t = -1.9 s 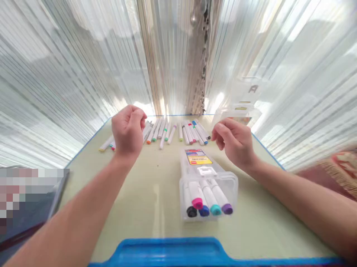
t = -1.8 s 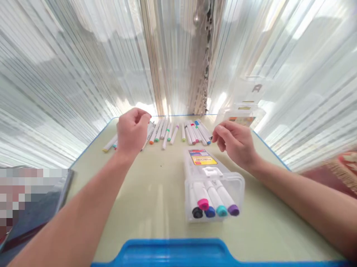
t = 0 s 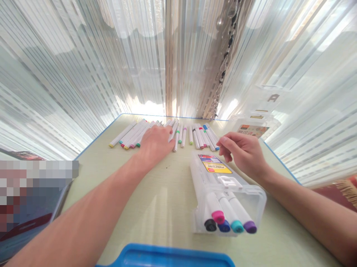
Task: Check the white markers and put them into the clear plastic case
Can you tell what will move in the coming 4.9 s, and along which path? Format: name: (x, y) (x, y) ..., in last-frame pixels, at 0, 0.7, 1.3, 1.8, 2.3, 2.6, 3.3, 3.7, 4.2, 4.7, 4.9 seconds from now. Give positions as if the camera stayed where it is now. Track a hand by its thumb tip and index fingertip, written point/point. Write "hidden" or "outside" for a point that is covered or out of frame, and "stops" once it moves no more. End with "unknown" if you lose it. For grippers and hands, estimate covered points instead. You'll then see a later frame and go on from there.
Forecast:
white marker with dark green end: (173, 131) (195, 120) (211, 141) (221, 148) (219, 147) (219, 146) (214, 143) (215, 146) (213, 141) (211, 137) (208, 135)
left hand: (172, 139)/(171, 135) (180, 128)/(180, 124) (209, 142)/(204, 132) (220, 154)/(226, 141) (213, 152)/(225, 140) (213, 145)/(219, 138) (208, 150)/(215, 133) (214, 159)/(223, 139) (211, 151)/(215, 135) (206, 140)/(207, 127) (201, 133)/(200, 123)
right hand: (220, 138)/(219, 150) (229, 128)/(225, 127) (222, 133)/(224, 145) (223, 133)/(229, 147) (227, 131)/(229, 146) (228, 130)/(229, 147) (227, 131)/(227, 144) (226, 132)/(226, 144) (228, 130)/(225, 143) (230, 130)/(226, 141) (230, 132)/(232, 143)

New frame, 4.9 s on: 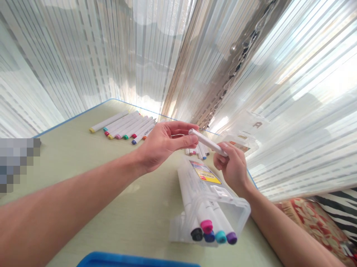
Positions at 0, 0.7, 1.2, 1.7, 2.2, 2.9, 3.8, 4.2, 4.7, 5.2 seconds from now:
white marker with dark green end: (208, 142) (204, 140) (203, 139) (200, 139) (198, 138) (200, 139) (199, 140) stops
left hand: (201, 139)/(200, 129) (195, 135)/(190, 127) (185, 128)/(183, 129) (184, 128)/(181, 135) (184, 132)/(183, 132) (183, 134)/(183, 133) (188, 142)/(186, 136) (187, 143)/(186, 138) stops
right hand: (221, 145)/(220, 155) (221, 147)/(217, 148) (218, 146)/(217, 143) (217, 143)/(215, 142) stops

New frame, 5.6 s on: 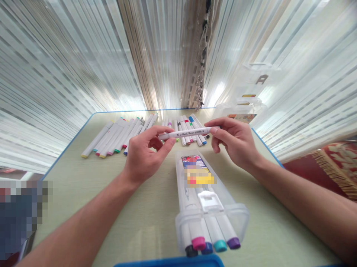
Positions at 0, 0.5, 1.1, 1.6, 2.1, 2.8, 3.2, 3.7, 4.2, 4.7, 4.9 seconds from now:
left hand: (174, 142)/(173, 134) (165, 135)/(172, 132) (161, 133)/(169, 132) (159, 134)/(166, 132) (162, 134)/(165, 131) (161, 131)/(165, 131) (163, 130)/(164, 129) (156, 128)/(163, 128) (159, 130)/(163, 128) stops
right hand: (210, 130)/(206, 128) (210, 128)/(207, 128) (211, 127)/(208, 128) (216, 122)/(209, 126) (217, 121)/(211, 125) (214, 121)/(210, 125) stops

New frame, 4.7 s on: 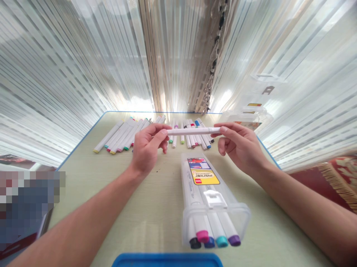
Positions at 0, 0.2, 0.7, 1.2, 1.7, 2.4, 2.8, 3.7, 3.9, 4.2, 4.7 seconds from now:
white marker with dark green end: (193, 131) (192, 131) (192, 130) (192, 131) (193, 131) (192, 131) (193, 131) (191, 130) (191, 130) (196, 135) (202, 139)
left hand: (168, 132)/(172, 131) (169, 132)/(172, 131) (165, 131)/(171, 129) (166, 130)/(171, 130) (168, 132)/(170, 130) (168, 133)/(170, 130) (169, 131)/(171, 131) (171, 130)/(171, 129) (179, 134)/(174, 128) (189, 145)/(184, 134) (195, 151)/(194, 138)
right hand: (219, 129)/(215, 128) (220, 129)/(215, 128) (220, 127)/(215, 127) (220, 126)/(215, 128) (220, 126)/(216, 128) (219, 128)/(217, 128) (219, 129)/(217, 128) (213, 131)/(211, 129) (213, 132)/(209, 129) (210, 134)/(207, 131) (210, 135)/(207, 132)

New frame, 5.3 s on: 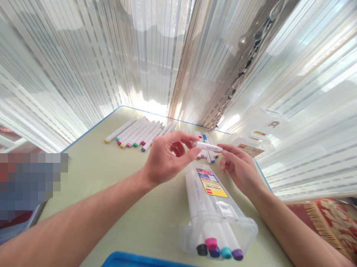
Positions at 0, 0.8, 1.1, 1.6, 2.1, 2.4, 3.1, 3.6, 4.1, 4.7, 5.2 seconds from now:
white marker with dark green end: (208, 147) (206, 146) (203, 142) (204, 143) (203, 143) (201, 141) (184, 145) stops
left hand: (201, 150)/(200, 142) (197, 147)/(195, 142) (189, 140)/(186, 138) (192, 143)/(189, 138) (182, 137)/(182, 136) (179, 137)/(181, 134) (174, 136)/(181, 135) stops
right hand: (220, 151)/(218, 148) (221, 151)/(218, 147) (222, 151)/(220, 146) (222, 150)/(219, 146) (225, 153)/(223, 144) (226, 154)/(223, 146) (227, 153)/(222, 149) (226, 153)/(221, 151) (226, 154)/(220, 151) (226, 154)/(219, 152) (225, 154)/(218, 155)

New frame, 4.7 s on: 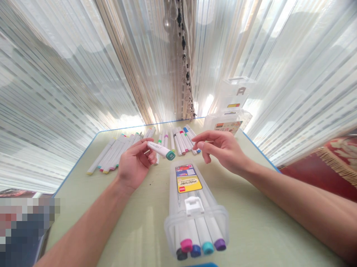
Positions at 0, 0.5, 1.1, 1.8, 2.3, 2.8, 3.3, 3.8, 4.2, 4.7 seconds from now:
white marker with dark green end: (161, 150) (161, 151) (161, 150) (162, 150) (167, 152) (172, 151) (174, 147) (173, 147) (173, 144) (171, 142)
right hand: (196, 144)/(193, 144) (197, 145)/(193, 147) (196, 146)/(195, 151) (196, 147)/(194, 153) (198, 141)/(194, 151) (202, 137)/(192, 148) (195, 145)/(192, 152) (192, 148)/(191, 151) (192, 146)/(190, 146) (195, 139)/(192, 143)

